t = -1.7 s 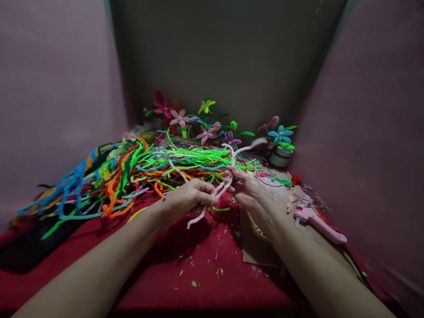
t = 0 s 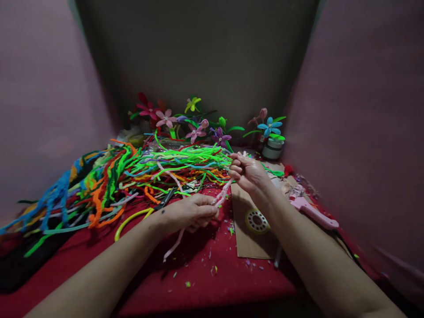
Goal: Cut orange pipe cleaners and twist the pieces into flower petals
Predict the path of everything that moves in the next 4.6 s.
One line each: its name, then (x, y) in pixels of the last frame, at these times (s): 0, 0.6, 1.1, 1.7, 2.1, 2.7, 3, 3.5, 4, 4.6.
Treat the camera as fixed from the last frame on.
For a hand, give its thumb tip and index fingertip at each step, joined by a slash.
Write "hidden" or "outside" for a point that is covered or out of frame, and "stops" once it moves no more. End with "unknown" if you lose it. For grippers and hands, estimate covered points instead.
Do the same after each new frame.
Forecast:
pale pink pipe cleaners: (224, 192) (232, 194) (226, 195) (197, 185) (189, 185) (181, 186) (184, 188) (185, 189) (179, 187) (179, 187)
multicolored pipe cleaner bundle: (91, 183) (91, 183) (91, 183) (91, 183) (91, 183) (91, 183) (91, 183) (91, 183) (96, 182) (93, 173)
bunch of orange pipe cleaners: (97, 200) (97, 200) (97, 200) (97, 200) (97, 200) (97, 200) (97, 200) (97, 200) (97, 200) (100, 166)
left hand: (223, 210)/(215, 218) (231, 217)/(225, 225) (219, 220)/(209, 229) (167, 189)/(169, 191) (167, 185)/(173, 185) (174, 184)/(171, 186) (183, 193)/(179, 186) (172, 194)/(173, 196) (117, 171)/(112, 172) (89, 168)/(92, 164)
right hand: (234, 154)/(234, 155) (245, 162)/(252, 162) (255, 155)/(255, 157) (257, 148)/(254, 154) (202, 192)/(199, 183) (199, 195)/(196, 200) (208, 190)/(205, 194) (210, 187)/(211, 192) (209, 186)/(204, 183) (205, 188)/(199, 185)

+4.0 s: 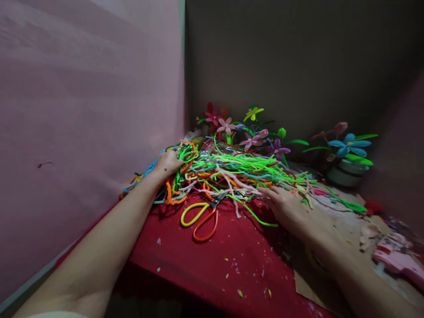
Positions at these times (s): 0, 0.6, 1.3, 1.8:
multicolored pipe cleaner bundle: (174, 168) (175, 161) (184, 156) (170, 158)
bunch of orange pipe cleaners: (170, 189) (184, 157) (195, 151) (182, 160)
left hand: (186, 162)/(183, 162) (174, 157)/(175, 154) (184, 156)/(184, 152) (176, 156)/(178, 155)
right hand: (264, 196)/(256, 191) (264, 197)/(257, 192) (191, 158)/(190, 156) (190, 155)/(189, 158)

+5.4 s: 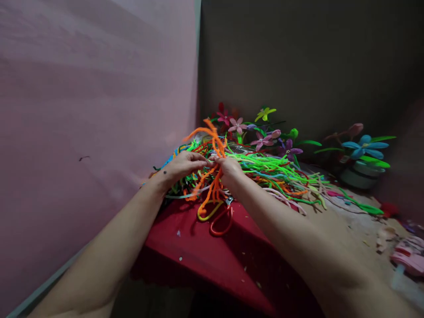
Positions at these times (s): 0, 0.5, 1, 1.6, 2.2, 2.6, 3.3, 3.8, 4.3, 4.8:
multicolored pipe cleaner bundle: (182, 163) (183, 163) (183, 160) (184, 150) (178, 164) stops
bunch of orange pipe cleaners: (217, 166) (235, 169) (229, 167) (225, 165) (314, 186) (243, 189) (276, 198) (263, 192) stops
single orange pipe cleaner: hidden hidden hidden hidden hidden hidden (265, 186) (289, 145) (251, 171) (247, 178)
left hand: (207, 166)/(207, 165) (188, 158)/(186, 161) (190, 157)/(190, 157) (182, 152)/(186, 145) (221, 153)/(219, 143) (209, 176)/(210, 177) (256, 183)/(258, 184) (268, 177)/(266, 169) (246, 157)/(249, 158) (234, 153)/(238, 155)
right hand: (213, 156)/(214, 156) (228, 155)/(231, 156) (222, 156)/(218, 155) (219, 160)/(220, 158) (283, 176)/(287, 175) (254, 192)/(250, 191) (266, 186)/(261, 186) (297, 167)/(293, 177) (268, 190)/(262, 200) (260, 205)/(256, 213)

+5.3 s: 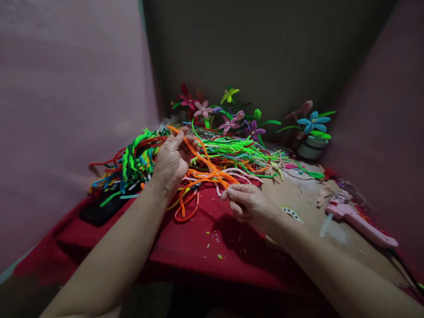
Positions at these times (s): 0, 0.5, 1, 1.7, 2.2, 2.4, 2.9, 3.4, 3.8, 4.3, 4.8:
single orange pipe cleaner: (204, 161) (270, 146) (262, 163) (266, 165) (255, 167) (255, 169) (256, 169) (261, 167) (263, 168) (273, 165) (343, 175)
red and yellow scissors: (188, 200) (188, 200) (188, 200) (188, 200) (188, 200) (188, 200) (193, 194) (178, 207) (229, 169) (237, 164) (238, 180)
left hand: (182, 132)/(186, 131) (247, 185)/(242, 187) (240, 183)/(241, 185) (197, 188)/(197, 187) (195, 172)/(198, 174) (191, 174)/(195, 171) (189, 195)/(189, 190) (177, 206)/(176, 208) (236, 184)/(223, 163) (245, 174)/(232, 161) (226, 187)/(234, 175)
right hand: (226, 191)/(224, 200) (248, 169)/(243, 168) (241, 177)/(238, 181) (254, 172)/(255, 173) (241, 187)/(241, 186) (240, 187)/(240, 186) (240, 187)/(242, 185) (242, 181)/(242, 178) (241, 178)/(239, 178) (252, 173)/(250, 176) (264, 167)/(262, 168)

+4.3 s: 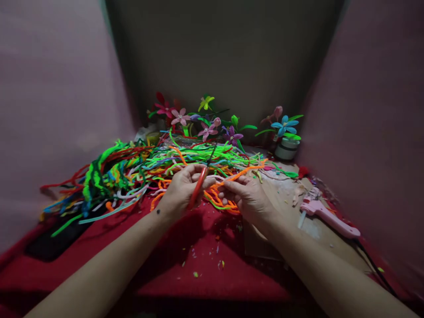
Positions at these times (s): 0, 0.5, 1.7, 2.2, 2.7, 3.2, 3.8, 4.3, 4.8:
single orange pipe cleaner: (244, 171) (304, 178) (295, 173) (299, 172) (297, 170) (295, 170) (278, 166) (256, 171) (244, 173)
red and yellow scissors: (203, 176) (213, 187) (212, 188) (212, 189) (213, 188) (212, 189) (202, 179) (202, 182) (199, 183)
left hand: (217, 183)/(207, 171) (203, 198)/(212, 184) (202, 200)/(211, 184) (201, 199)/(211, 186) (201, 199)/(213, 186) (202, 199)/(211, 191) (209, 191)/(210, 178) (219, 198)/(216, 181) (219, 193)/(213, 179)
right hand: (223, 182)/(223, 184) (236, 174)/(235, 175) (232, 175)/(231, 179) (232, 177)/(230, 181) (232, 176)/(230, 180) (233, 177)/(230, 183) (229, 181)/(227, 188) (217, 195)/(218, 197) (220, 190)/(221, 192)

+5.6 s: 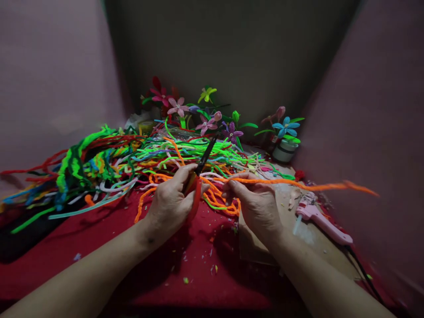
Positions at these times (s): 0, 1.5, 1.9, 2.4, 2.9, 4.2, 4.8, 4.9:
single orange pipe cleaner: (298, 185) (307, 179) (309, 181) (254, 171) (255, 170) (258, 165) (303, 176) (301, 175)
red and yellow scissors: (197, 175) (207, 184) (209, 187) (203, 186) (203, 185) (198, 184) (209, 189) (209, 189)
left hand: (203, 189)/(202, 171) (200, 193)/(210, 181) (204, 198)/(213, 180) (224, 202)/(220, 183) (215, 204)/(221, 181) (212, 192)/(211, 177) (203, 199)/(208, 180) (203, 199)/(208, 180)
right hand: (230, 182)/(230, 185) (235, 176)/(234, 178) (232, 177)/(230, 180) (217, 199)/(216, 203) (215, 200)/(214, 203) (223, 186)/(221, 192) (235, 174)/(231, 176) (234, 175)/(230, 177)

